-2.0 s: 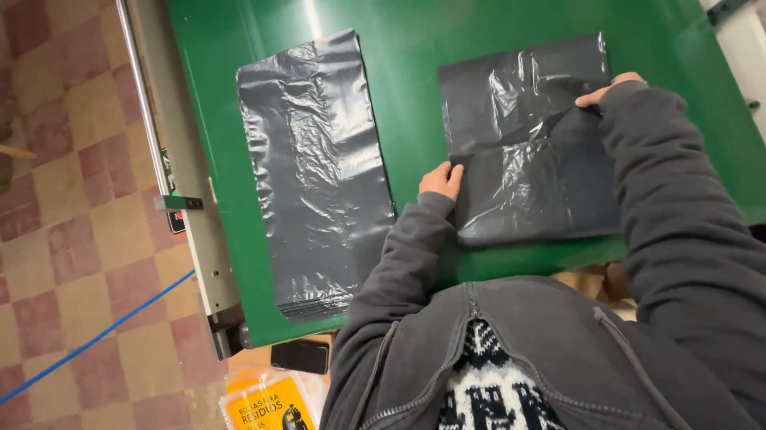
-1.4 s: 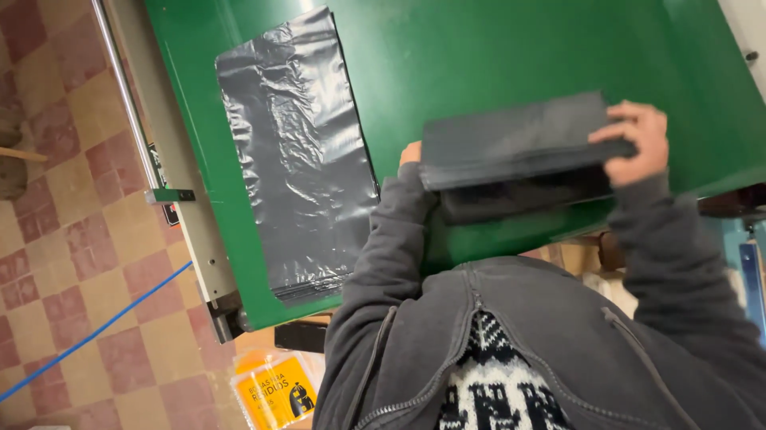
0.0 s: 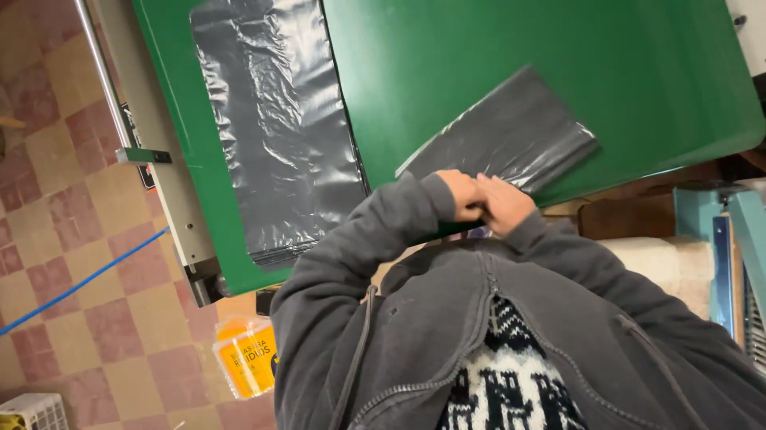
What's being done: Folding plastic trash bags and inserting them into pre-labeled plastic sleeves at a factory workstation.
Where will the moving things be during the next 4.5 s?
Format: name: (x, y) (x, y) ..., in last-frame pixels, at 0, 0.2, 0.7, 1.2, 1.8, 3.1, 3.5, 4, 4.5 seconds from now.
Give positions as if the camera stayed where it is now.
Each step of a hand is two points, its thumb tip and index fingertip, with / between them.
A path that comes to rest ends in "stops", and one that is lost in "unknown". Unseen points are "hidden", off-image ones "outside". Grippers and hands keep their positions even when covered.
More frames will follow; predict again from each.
black trash bag bundle: (503, 141) (517, 147) (520, 136) (513, 133) stops
black trash bag bundle: (281, 125) (281, 125) (281, 125) (281, 125) (297, 163) (343, 117) (319, 146) (317, 159) (322, 154)
left hand: (477, 200)/(475, 193) (472, 142)/(481, 160) (436, 138)/(419, 128) (307, 240)/(266, 216) (276, 261)/(273, 262) (247, 146)/(243, 142) (250, 144)/(251, 146) (230, 148)/(224, 145) (298, 185)/(264, 151)
right hand: (478, 207)/(472, 178) (529, 202)/(520, 195) (558, 157)/(577, 143) (373, 185)/(377, 173) (351, 207)/(362, 185) (346, 35)/(358, 16) (300, 91)/(286, 88) (327, 182)/(323, 169) (304, 159)/(302, 113)

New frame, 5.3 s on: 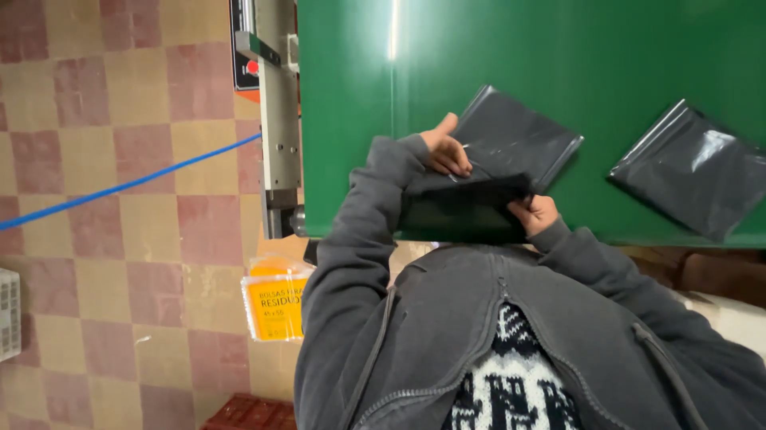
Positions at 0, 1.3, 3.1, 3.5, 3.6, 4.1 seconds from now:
black trash bag bundle: (497, 161) (501, 155) hidden (512, 158) (510, 162) (572, 207)
yellow labeled plastic sleeve: (276, 307) (276, 307) (290, 324) (288, 312) (282, 311) (462, 111)
left hand: (454, 118)/(463, 164) (314, 92)/(285, 87) (330, 330)/(318, 329) (305, 316)/(304, 315) (286, 314)/(288, 312) (477, 162)/(472, 148)
right hand: (512, 209)/(509, 211) (508, 137)/(525, 128) unknown

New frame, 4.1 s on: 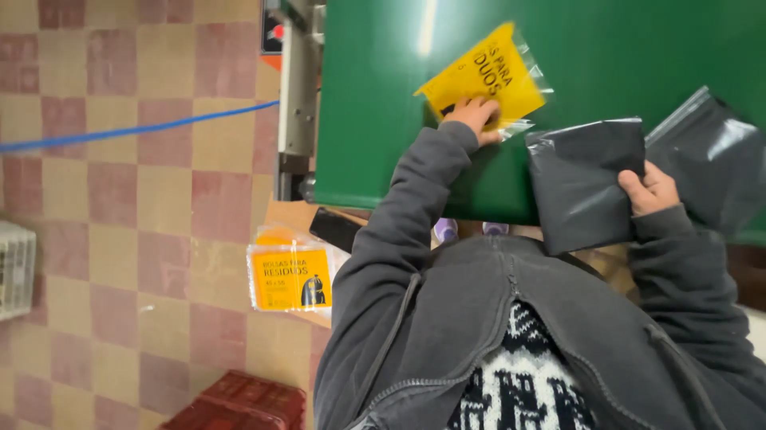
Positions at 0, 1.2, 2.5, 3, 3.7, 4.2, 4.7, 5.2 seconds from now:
black trash bag bundle: (706, 158) (706, 158) hidden hidden (696, 158) (755, 206) (749, 211) (755, 225)
black trash bag bundle: (586, 184) (506, 172) hidden hidden hidden hidden hidden hidden
yellow labeled plastic sleeve: (485, 86) (486, 64) hidden hidden (455, 129) stops
yellow labeled plastic sleeve: (291, 278) (291, 278) (291, 278) (305, 264) (302, 265) (602, 96) (610, 93) (612, 98)
left hand: (496, 132)/(492, 117) (483, 137)/(477, 126) (315, 221)/(307, 216) (335, 265)/(326, 264) (308, 250)/(311, 253) (668, 139)/(669, 135) (675, 149)/(674, 146) (661, 172)/(666, 140)
right hand: (620, 175)/(615, 162) (527, 134)/(538, 121) unknown

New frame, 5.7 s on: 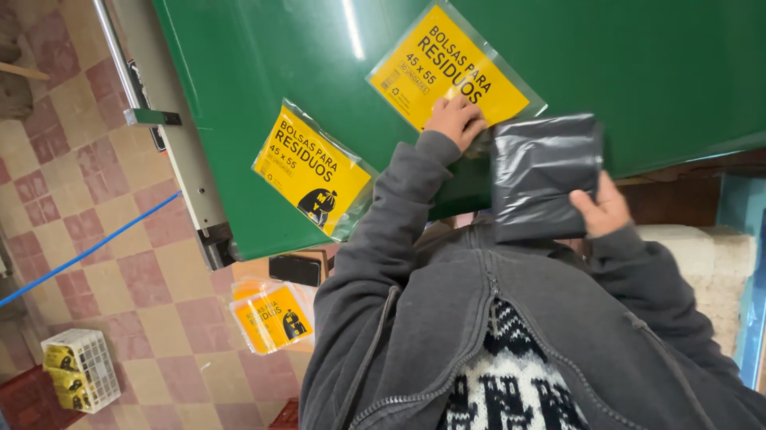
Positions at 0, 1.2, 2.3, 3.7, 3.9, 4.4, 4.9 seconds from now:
black trash bag bundle: (546, 177) (468, 162) hidden hidden hidden hidden hidden
yellow labeled plastic sleeve: (312, 167) (312, 167) (312, 167) hidden (507, 403) (624, 379) (612, 364)
yellow labeled plastic sleeve: (452, 79) (427, 68) (261, 179) hidden (523, 411) (608, 347) (632, 295)
left hand: (485, 127)/(480, 119) (415, 150)/(401, 145) (251, 235)/(241, 227) (443, 363)/(462, 350) (512, 399)/(529, 390) (633, 318)/(630, 317) (693, 269)/(683, 254)
right hand: (574, 191)/(576, 163) (491, 103)/(492, 104) (341, 141)/(342, 141) outside outside (639, 385)/(645, 377) (651, 402)/(651, 402)

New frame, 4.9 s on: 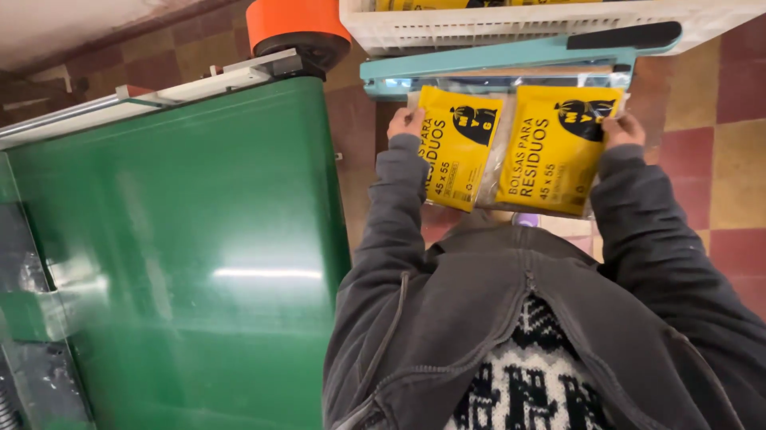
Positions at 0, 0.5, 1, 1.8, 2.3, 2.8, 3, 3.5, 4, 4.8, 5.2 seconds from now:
yellow labeled plastic sleeve: (560, 148) (553, 132) (546, 124) (546, 115) stops
yellow labeled plastic sleeve: (455, 146) (455, 125) (451, 118) stops
teal heat sealer lever: (521, 51) (521, 51) (521, 51) (543, 11) (520, 47) (517, 50) (517, 50) (516, 51) (516, 49) (519, 48) (539, 30)
left hand: (423, 106)/(416, 109) (415, 83)/(410, 90) (412, 80)/(407, 89) (480, 93)/(457, 83) (552, 116)/(550, 79) (500, 102)/(485, 72) (495, 101)/(475, 70) (497, 104)/(469, 67) (499, 106)/(468, 68) (468, 115)/(432, 89) (440, 84)/(420, 79)
right hand: (607, 115)/(608, 115) (600, 95)/(610, 90) (589, 88)/(606, 81) (591, 19)/(598, 17) (546, 42)/(556, 22) (544, 44)/(555, 28) (542, 44)/(556, 27) (540, 44)/(554, 25) (540, 42)/(551, 19) (539, 40)/(553, 20) (553, 93)/(554, 89)

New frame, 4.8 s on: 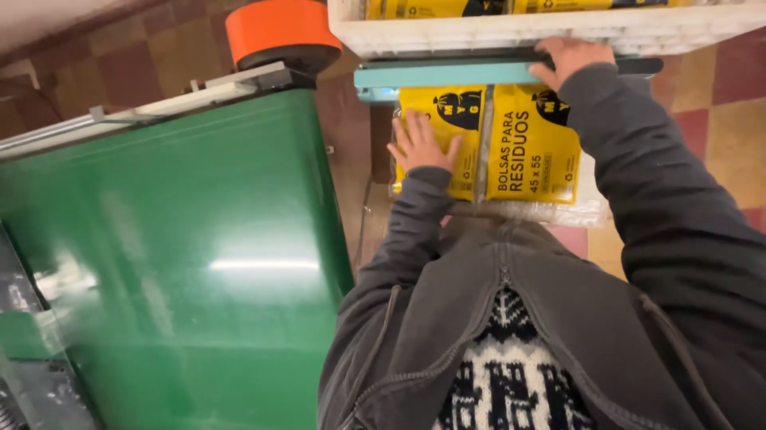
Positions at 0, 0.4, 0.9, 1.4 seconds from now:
yellow labeled plastic sleeve: (534, 143) (534, 143) (553, 154) (504, 187)
yellow labeled plastic sleeve: (439, 141) (445, 137) (461, 146) (472, 163)
teal heat sealer lever: (509, 73) (529, 57) stops
left hand: (458, 141)/(420, 116) (428, 108)/(407, 100) (435, 118)/(429, 112) (453, 137)/(443, 123)
right hand: (530, 66)/(543, 44) (545, 135)/(545, 128) (574, 137)/(572, 122) (493, 159)/(497, 140)

